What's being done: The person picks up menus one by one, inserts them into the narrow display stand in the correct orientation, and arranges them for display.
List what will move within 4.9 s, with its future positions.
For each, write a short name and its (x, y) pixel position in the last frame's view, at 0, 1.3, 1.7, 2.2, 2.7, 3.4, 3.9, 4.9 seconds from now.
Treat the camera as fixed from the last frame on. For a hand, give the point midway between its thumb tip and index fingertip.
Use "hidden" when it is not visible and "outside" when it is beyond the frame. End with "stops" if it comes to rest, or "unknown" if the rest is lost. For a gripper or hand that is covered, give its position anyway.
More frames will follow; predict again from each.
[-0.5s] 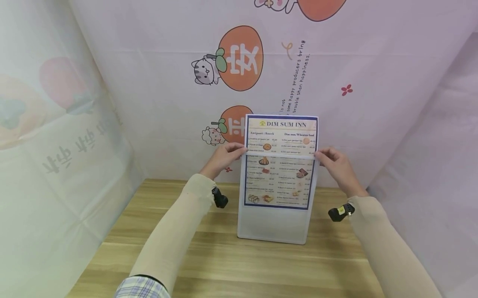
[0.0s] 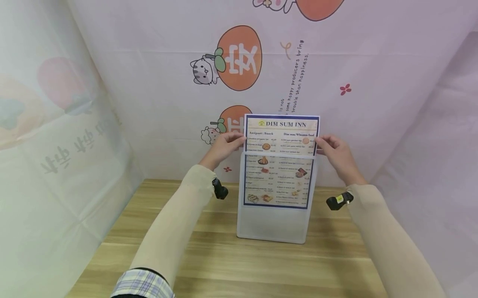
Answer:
blue-bordered dim sum menu sheet: (279, 164) (279, 174) (278, 179) (278, 179) (278, 179) (278, 183) (277, 187) (277, 188)
left hand: (251, 138) (252, 142) (251, 148) (250, 148) (252, 141) (252, 141) (252, 147) (255, 142)
right hand: (320, 139) (320, 148) (319, 153) (319, 153) (319, 146) (319, 148) (319, 154) (317, 145)

